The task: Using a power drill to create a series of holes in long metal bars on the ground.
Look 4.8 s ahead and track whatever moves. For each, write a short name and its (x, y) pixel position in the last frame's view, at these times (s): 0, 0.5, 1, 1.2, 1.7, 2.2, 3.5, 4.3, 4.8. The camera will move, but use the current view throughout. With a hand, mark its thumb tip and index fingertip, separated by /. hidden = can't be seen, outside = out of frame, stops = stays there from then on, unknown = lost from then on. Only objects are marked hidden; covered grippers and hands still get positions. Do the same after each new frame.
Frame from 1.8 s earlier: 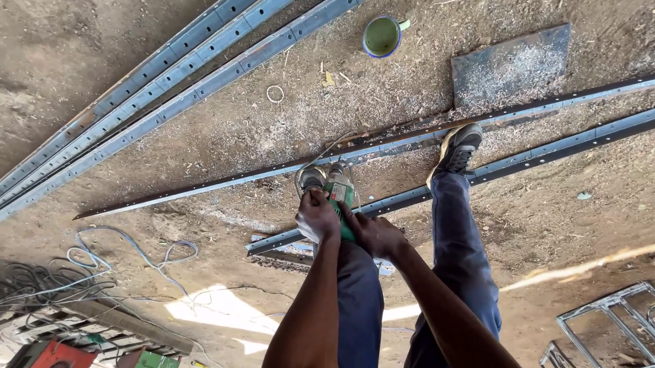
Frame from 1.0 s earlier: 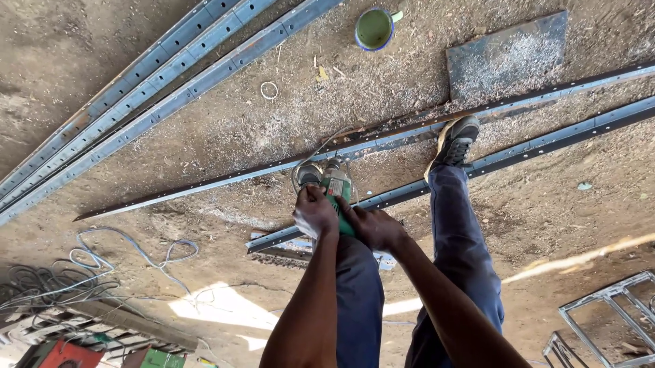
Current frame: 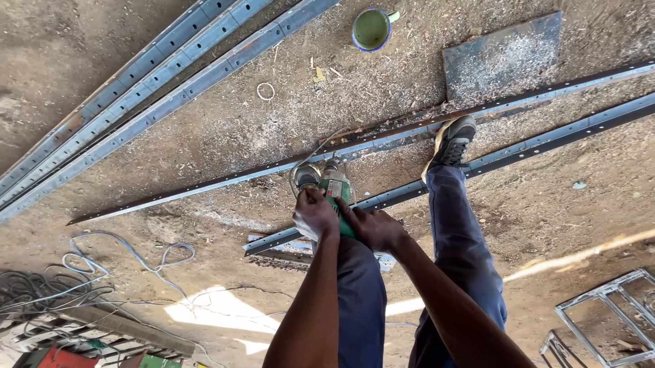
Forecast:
green power drill: (337, 197) (341, 198) (341, 208) (342, 207) (342, 208) (342, 208) (369, 215) (383, 213) (380, 209)
left hand: (308, 189)/(322, 191) (323, 185)/(322, 184) (365, 190)/(332, 192) (365, 188)/(334, 190) (365, 190)/(331, 189) (366, 182)/(336, 184) (391, 202)/(350, 191) (406, 196)/(366, 194) (405, 192)/(374, 184)
right hand: (356, 236)/(337, 197) (359, 236)/(339, 196) (365, 230)/(354, 225) (365, 232)/(344, 203) (363, 232)/(353, 221) (365, 225)/(359, 223) (381, 249)/(376, 211) (398, 245)/(388, 212) (406, 235)/(401, 233)

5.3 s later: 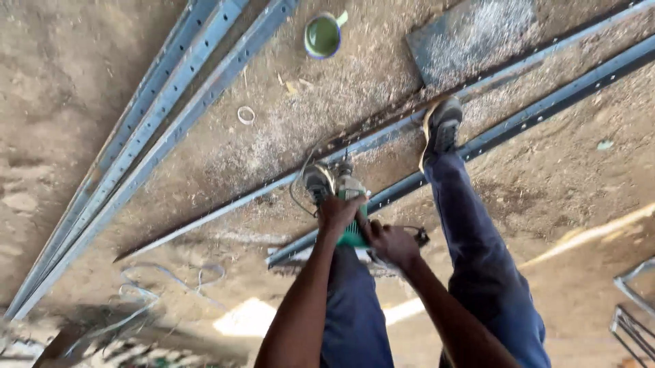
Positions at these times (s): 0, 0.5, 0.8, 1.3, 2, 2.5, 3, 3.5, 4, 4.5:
green power drill: (353, 217) (355, 219) (356, 216) (355, 209) (352, 207) (354, 206) stops
left hand: (375, 201)/(349, 201) (372, 203)/(351, 203) (374, 202)/(351, 200) (342, 204)/(344, 197) stops
right hand: (377, 248)/(364, 228) (372, 246)/(361, 218) (373, 243)/(360, 217) (370, 240)/(358, 213) (374, 243)/(358, 214) (372, 238)/(358, 210) (373, 237)/(356, 206) stops

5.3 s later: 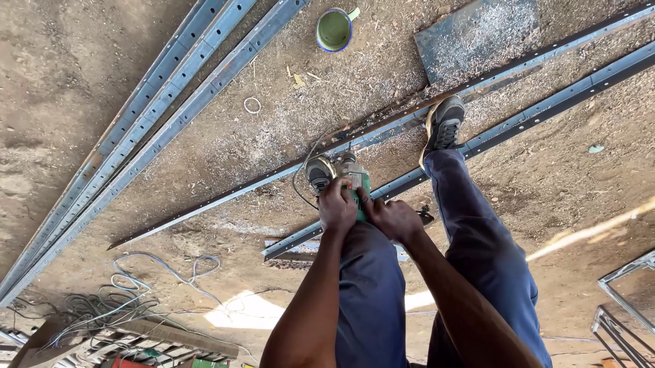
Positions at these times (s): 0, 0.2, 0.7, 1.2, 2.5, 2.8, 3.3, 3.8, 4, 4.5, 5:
green power drill: (357, 189) (357, 189) (358, 187) (357, 187) (356, 194) (353, 196) (364, 211) (389, 212) (384, 203) (379, 195) (381, 195)
left hand: (342, 188)/(350, 182) (342, 188)/(351, 183) (342, 188)/(351, 183) (341, 180)/(344, 170) (380, 171)/(344, 177) (374, 174)/(348, 179) (385, 189)/(342, 181) (416, 187)/(388, 184) (405, 173)/(374, 175) (394, 167)/(376, 169) (389, 171)/(380, 170)
right hand: (375, 218)/(359, 187) (376, 219)/(361, 187) (376, 216)/(361, 185) (374, 218)/(357, 190) (376, 218)/(366, 198) (375, 213)/(369, 205) (380, 240)/(367, 205) (409, 244)/(400, 205) (406, 232)/(397, 193) (401, 227)/(392, 187) (403, 225)/(393, 187)

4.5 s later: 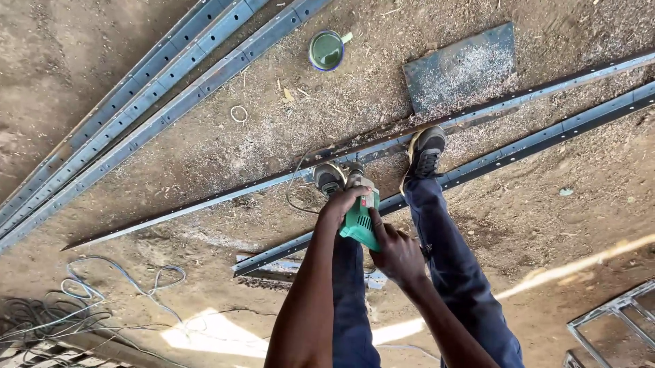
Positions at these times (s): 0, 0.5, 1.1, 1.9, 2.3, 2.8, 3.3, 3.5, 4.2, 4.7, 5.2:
green power drill: (359, 215) (361, 215) (362, 212) (364, 211) (365, 210) (374, 207) (368, 204) (369, 200) (368, 197) stops
left hand: (376, 188)/(358, 188) (371, 191)/(362, 190) (374, 182)/(353, 183) (368, 203)/(351, 207) (371, 204)/(352, 205) (374, 199)/(374, 196) (356, 207)/(365, 204) (374, 202)/(370, 201) (379, 202)/(378, 204) (377, 195)/(375, 198) (368, 202)/(371, 204)
right hand: (378, 249)/(372, 208) (380, 247)/(373, 207) (377, 243)/(373, 204) (379, 245)/(373, 210) (381, 246)/(373, 210) (383, 246)/(380, 206) (378, 246)/(373, 209) (377, 245)/(374, 207) (382, 244)/(381, 230) (386, 230)/(380, 212) (381, 234)/(376, 214)

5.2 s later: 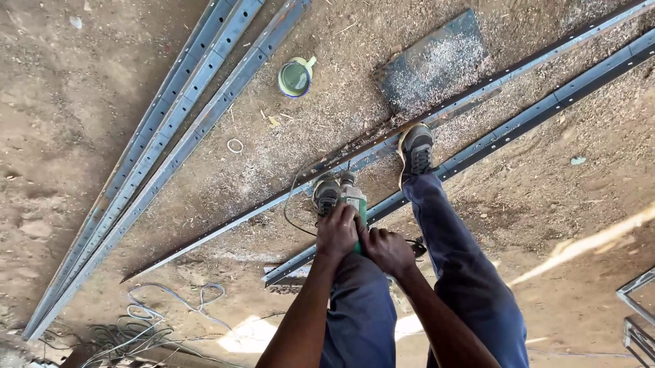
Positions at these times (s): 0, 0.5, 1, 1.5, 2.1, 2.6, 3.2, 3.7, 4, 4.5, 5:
left hand: (352, 216)/(355, 217) (353, 213)/(355, 215) (349, 212)/(352, 212) (349, 211)/(352, 212) (349, 212)/(353, 212) (349, 210)/(352, 210) (350, 210)/(353, 210) (349, 210)/(354, 210) (350, 210)/(353, 211) (348, 212)/(353, 212) (364, 195)/(332, 200)

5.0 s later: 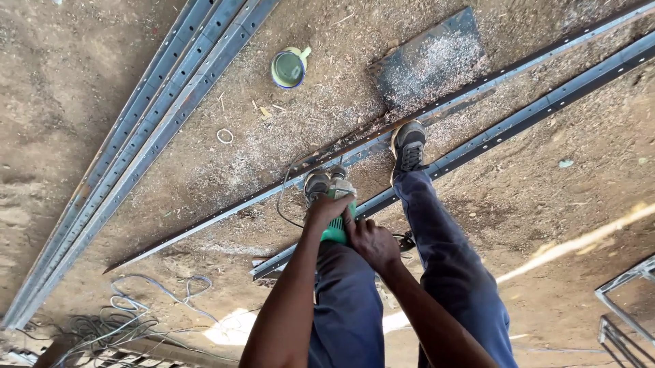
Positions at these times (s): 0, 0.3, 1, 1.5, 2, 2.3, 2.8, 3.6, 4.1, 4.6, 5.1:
green power drill: (339, 213) (341, 215) (344, 213) (341, 215) (349, 233) (359, 236) (363, 216) (371, 210) (368, 219) stops
left hand: (354, 193)/(321, 196) (367, 191)/(336, 198) (365, 189)/(336, 192) (357, 188)/(333, 201) (367, 209)/(336, 209) (382, 212)/(359, 213) (377, 197)/(363, 191) (379, 205)/(355, 201) (380, 195)/(355, 197) (386, 196)/(363, 196) (387, 195)/(359, 196)
right hand: (360, 233)/(350, 212) (364, 232)/(349, 209) (366, 234)/(359, 222) (363, 229)/(351, 216) (368, 257)/(358, 227) (376, 272)/(374, 228) (375, 250)/(379, 209) (378, 245)/(380, 206) stops

